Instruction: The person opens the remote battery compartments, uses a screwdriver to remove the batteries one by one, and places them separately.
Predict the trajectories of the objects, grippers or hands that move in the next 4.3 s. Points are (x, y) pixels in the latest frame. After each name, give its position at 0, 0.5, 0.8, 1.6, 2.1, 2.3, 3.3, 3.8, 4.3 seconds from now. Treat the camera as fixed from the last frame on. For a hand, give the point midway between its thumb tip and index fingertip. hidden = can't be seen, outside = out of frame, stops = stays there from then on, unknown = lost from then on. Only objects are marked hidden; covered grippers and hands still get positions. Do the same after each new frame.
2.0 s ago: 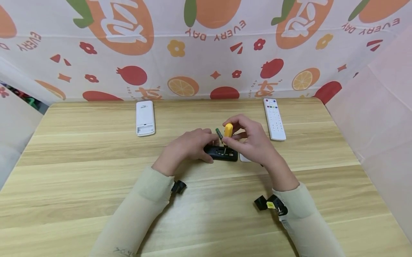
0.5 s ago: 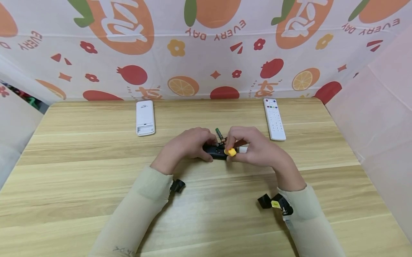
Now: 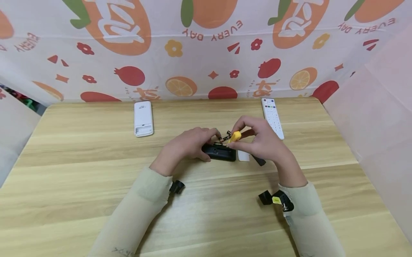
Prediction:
black remote control: (217, 152) (214, 161) (211, 156) (191, 135) (180, 126) (177, 125) (178, 125) (177, 120) (177, 120)
yellow-handled screwdriver: (233, 139) (243, 126) (244, 127) (248, 128) (253, 125) (255, 124) (271, 153) (270, 158) (268, 160)
long white remote control: (272, 117) (272, 117) (272, 117) (272, 117) (272, 117) (272, 117) (272, 117) (272, 117) (298, 122)
left hand: (204, 151) (196, 160) (195, 154) (177, 127) (171, 125) (169, 123) (168, 124) (213, 121) (253, 118)
right hand: (221, 140) (231, 119) (230, 119) (235, 112) (235, 113) (239, 114) (251, 145) (251, 144) (264, 123)

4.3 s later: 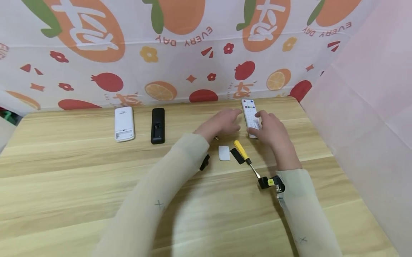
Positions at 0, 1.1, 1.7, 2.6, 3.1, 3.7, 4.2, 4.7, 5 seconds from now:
long white remote control: (251, 118) (236, 114) (184, 120) (156, 132) (143, 141) (143, 133) (142, 135) (147, 140) (144, 145)
narrow white battery cover: hidden hidden (228, 128) (211, 131) (206, 135) (209, 129) (228, 127) (226, 137) (226, 139)
blue and silver battery: hidden hidden hidden hidden hidden hidden (197, 136) (198, 144) (196, 148)
blue and silver battery: hidden hidden hidden hidden hidden hidden (197, 140) (198, 147) (196, 151)
left hand: (231, 119) (227, 117) (199, 126) (189, 135) (189, 140) (182, 136) (179, 142) (179, 148) (177, 153)
right hand: (242, 123) (234, 118) (213, 118) (190, 129) (191, 137) (192, 129) (213, 128) (216, 140) (216, 141)

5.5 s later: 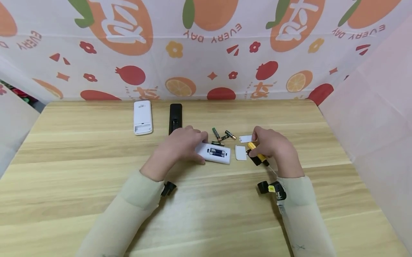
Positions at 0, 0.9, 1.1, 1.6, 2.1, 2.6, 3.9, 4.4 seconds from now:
yellow-handled screwdriver: (263, 158) (226, 135) (222, 137) (220, 141) (218, 145) (219, 154) (219, 146) (220, 140)
right hand: (241, 149) (220, 126) (214, 130) (209, 132) (206, 145) (207, 157) (205, 150) (204, 139)

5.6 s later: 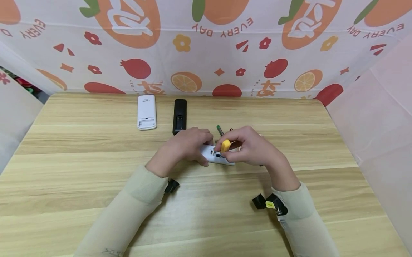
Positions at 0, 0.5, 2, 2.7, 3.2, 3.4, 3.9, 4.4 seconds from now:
yellow-handled screwdriver: (225, 148) (228, 143) (236, 135) (252, 123) (256, 123) (256, 123) (254, 122) (271, 130)
long white remote control: (208, 153) (209, 153) (210, 154) (211, 148) (202, 121) (203, 123) stops
blue and silver battery: (220, 155) (221, 154) hidden hidden (230, 147) stops
left hand: (197, 158) (198, 158) (200, 157) (201, 147) (196, 129) (197, 130) (197, 130) (188, 145)
right hand: (210, 153) (213, 148) (218, 135) (235, 108) (238, 109) (237, 110) (237, 112) (257, 127)

